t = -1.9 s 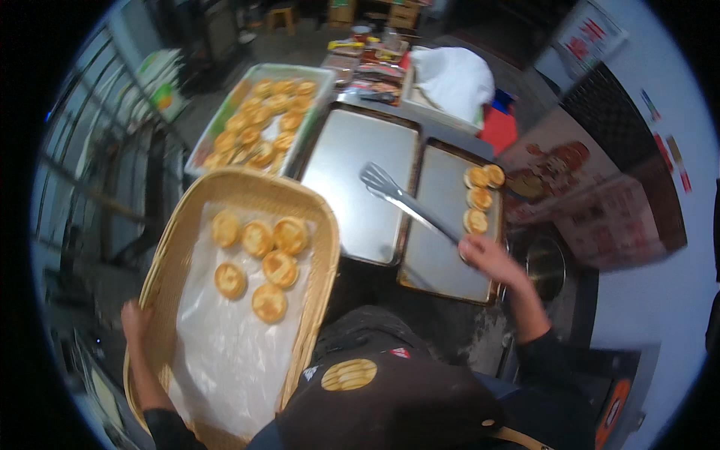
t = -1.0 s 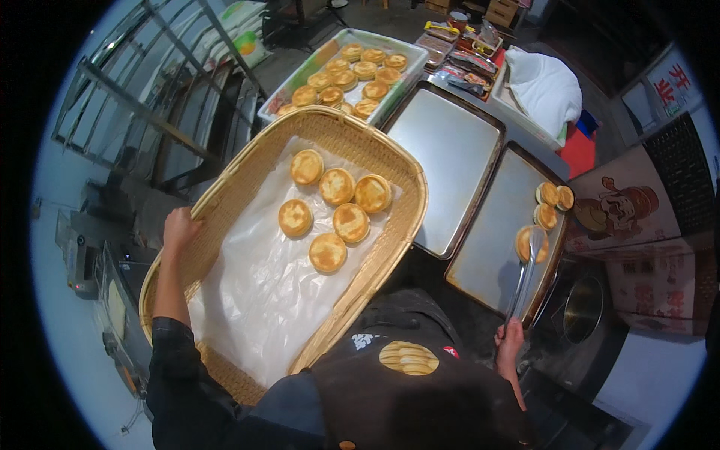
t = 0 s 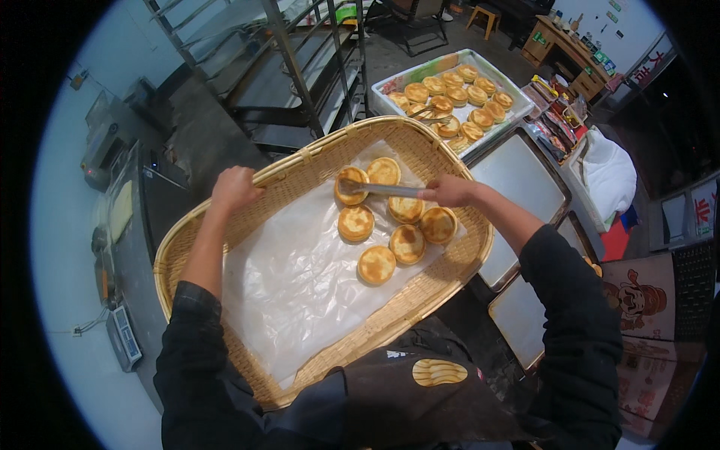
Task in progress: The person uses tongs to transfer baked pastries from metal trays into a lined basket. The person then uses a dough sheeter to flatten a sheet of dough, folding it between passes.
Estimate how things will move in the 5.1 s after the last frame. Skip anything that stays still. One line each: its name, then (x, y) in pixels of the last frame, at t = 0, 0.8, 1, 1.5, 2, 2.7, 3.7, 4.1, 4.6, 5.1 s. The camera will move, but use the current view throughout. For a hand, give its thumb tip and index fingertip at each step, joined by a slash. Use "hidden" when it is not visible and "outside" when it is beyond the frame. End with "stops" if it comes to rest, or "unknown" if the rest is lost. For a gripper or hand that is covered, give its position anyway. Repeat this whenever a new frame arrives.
paper-lined wicker basket: (324, 253) (321, 249) (318, 250) (318, 249) (319, 248) (315, 220) (319, 238) (309, 246) (304, 265) (308, 262)
metal tongs: (386, 189) (397, 211) (385, 202) (385, 229) (363, 262) (525, 355) (562, 305) (430, 213) (340, 193) (358, 194)
round golden pastry: (351, 186) (349, 196) (345, 195) (363, 208) stops
round golden pastry: (582, 307) (582, 307) (582, 307) (582, 307) (582, 307) (582, 307) (570, 300) (412, 207) (319, 201) (318, 209)
round golden pastry: (575, 294) (575, 294) (575, 294) (575, 294) (575, 294) (575, 294) (577, 258) (356, 197) (298, 227) (302, 243)
left hand: (261, 191)/(251, 183) (256, 193)/(246, 183) (254, 192)/(244, 183) (249, 195)/(241, 185) (245, 192)/(236, 185) (218, 189)/(211, 175) (239, 188)/(229, 179) (259, 171)/(251, 163) (258, 193)/(249, 185) (259, 190)/(248, 184)
right hand: (416, 197)/(428, 197) (430, 217)/(444, 216) (414, 211)/(429, 212) (425, 241)/(438, 236) (391, 277)/(406, 269) (515, 379)/(503, 377) (548, 346)/(540, 344) (493, 242)/(490, 246) (371, 177)/(390, 175) (393, 184)/(413, 186)

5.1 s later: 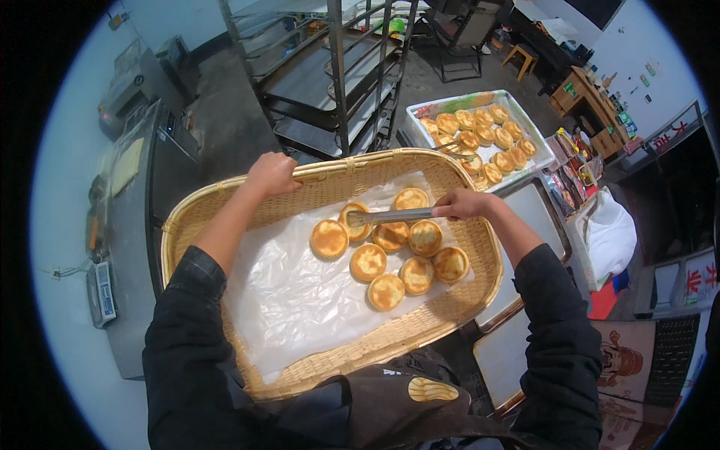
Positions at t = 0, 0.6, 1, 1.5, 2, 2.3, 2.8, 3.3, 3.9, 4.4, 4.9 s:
paper-lined wicker basket: (331, 270) (338, 267) (343, 242) (350, 240) (364, 235) (349, 262) (339, 265) (362, 240) (369, 234) (357, 239) (352, 273)
metal tongs: (394, 215) (430, 199) (543, 329) (556, 332) (549, 316) (475, 318) (383, 292) (557, 309) (568, 343) (572, 314) (435, 326)
round golden pastry: (357, 222) (373, 225) stops
round golden pastry: (570, 321) (570, 321) (570, 321) (576, 315) (558, 268) (439, 282) (342, 289) (362, 297) stops
round golden pastry: (580, 332) (580, 332) (580, 332) (580, 332) (580, 332) (580, 332) (580, 332) (580, 332) (589, 329) (587, 286) (403, 338)
left hand: (296, 186)/(285, 176) (283, 190)/(277, 179) (251, 183)/(247, 167) (253, 177)/(249, 161) (276, 167)/(273, 153) (293, 171)/(285, 157) (286, 180)/(276, 167) (261, 182)/(257, 169) (266, 198)/(253, 181) (258, 190)/(253, 175) (296, 188)/(289, 175)
right hand: (431, 214)/(446, 219) (470, 213)/(473, 208) (528, 358)/(520, 356) (545, 341)/(536, 342) (549, 369)/(542, 357) (515, 359)/(504, 350) (428, 307)/(431, 304) (559, 355)/(549, 356) (559, 351)/(551, 351) (565, 352)/(558, 354) (491, 330)/(483, 322)

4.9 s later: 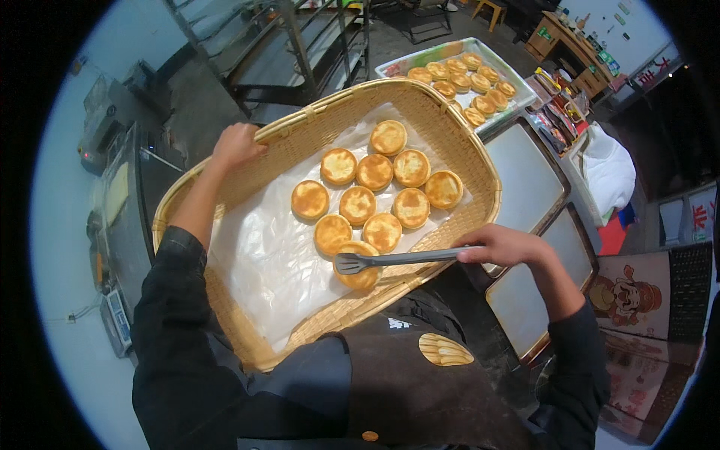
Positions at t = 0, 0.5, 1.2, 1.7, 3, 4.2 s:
paper-lined wicker basket: (326, 219) (335, 219) (345, 219) (342, 242) (390, 179) (431, 173)
metal tongs: (403, 258) (378, 244) (418, 237) (460, 216) (477, 217) (494, 238)
round golden pastry: (358, 265) (350, 263) (371, 270) stops
right hand: (462, 258)/(457, 252) (415, 226)/(420, 222) (457, 236)/(457, 227) (472, 273)/(475, 267) (461, 222)/(461, 229) (481, 242)/(480, 249)

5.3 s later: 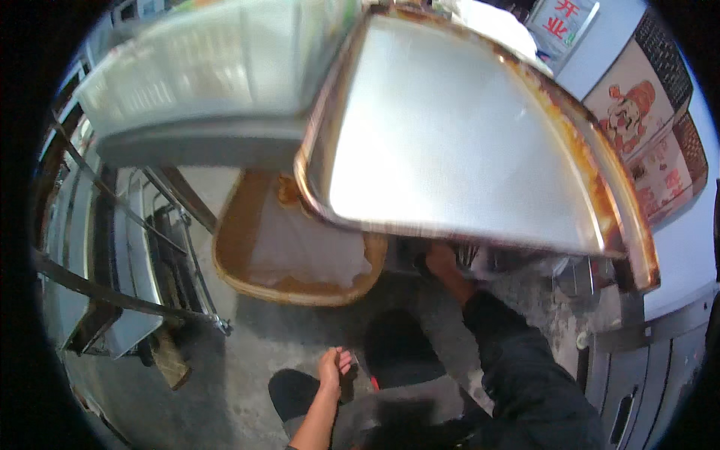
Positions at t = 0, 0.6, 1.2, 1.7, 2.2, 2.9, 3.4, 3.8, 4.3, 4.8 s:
shiny metal baking tray: (456, 135) (456, 135) (456, 135) (456, 135) (456, 135) (456, 135) (444, 122) (465, 125) outside hidden
left hand: (334, 348)/(342, 348) (492, 406)/(470, 387) unknown
right hand: (425, 254)/(426, 247) (476, 381)/(467, 372) unknown

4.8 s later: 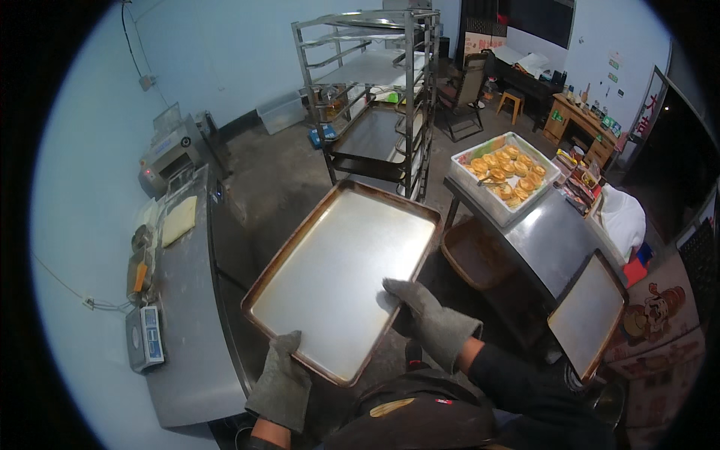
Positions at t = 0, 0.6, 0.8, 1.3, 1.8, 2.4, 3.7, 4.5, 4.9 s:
shiny metal baking tray: (343, 276) (341, 162) (343, 154) (360, 128) (373, 98) (378, 127) hidden hidden (368, 148)
brown-edged metal baking tray: (588, 313) (588, 313) (588, 313) (588, 313) (588, 313) (588, 313) (588, 313) (567, 351) (497, 357)
left hand: (296, 338)/(297, 325) (292, 220)/(290, 217) (294, 208)/(293, 209) (340, 167)/(347, 171) (371, 123)/(381, 127) (368, 166)/(379, 169) (362, 179)/(352, 170) (481, 312)/(481, 315) (461, 339)/(461, 348)
right hand: (405, 291)/(394, 294) (377, 170)/(365, 182) (374, 167)/(365, 178) (407, 145)/(414, 149) (408, 102)/(410, 106) (431, 131)/(431, 131) (534, 292)/(524, 296) (550, 414)/(550, 409) (508, 437)/(509, 441)

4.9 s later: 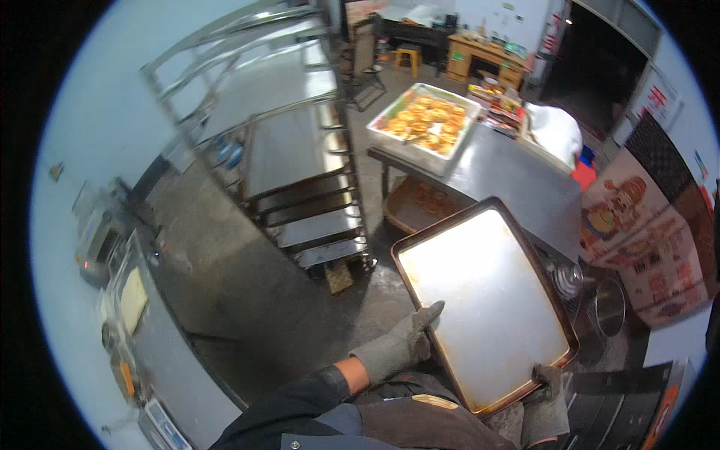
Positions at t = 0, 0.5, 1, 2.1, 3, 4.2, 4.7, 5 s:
brown-edged metal baking tray: (484, 304) (356, 266) (318, 246) (290, 139) stops
left hand: (441, 304)/(445, 311) (291, 291)/(308, 291) (243, 217)/(258, 219) (240, 183)/(253, 176) (330, 202)/(345, 202) (499, 264)/(502, 266) (381, 301)/(382, 301) (342, 379)/(346, 380)
right hand: (531, 371)/(534, 375) (459, 326)/(461, 318) (365, 328)/(345, 327) (297, 144)/(288, 160) (306, 225)/(320, 211) (509, 252)/(504, 253) (542, 207)/(551, 213) (455, 245)/(458, 237)

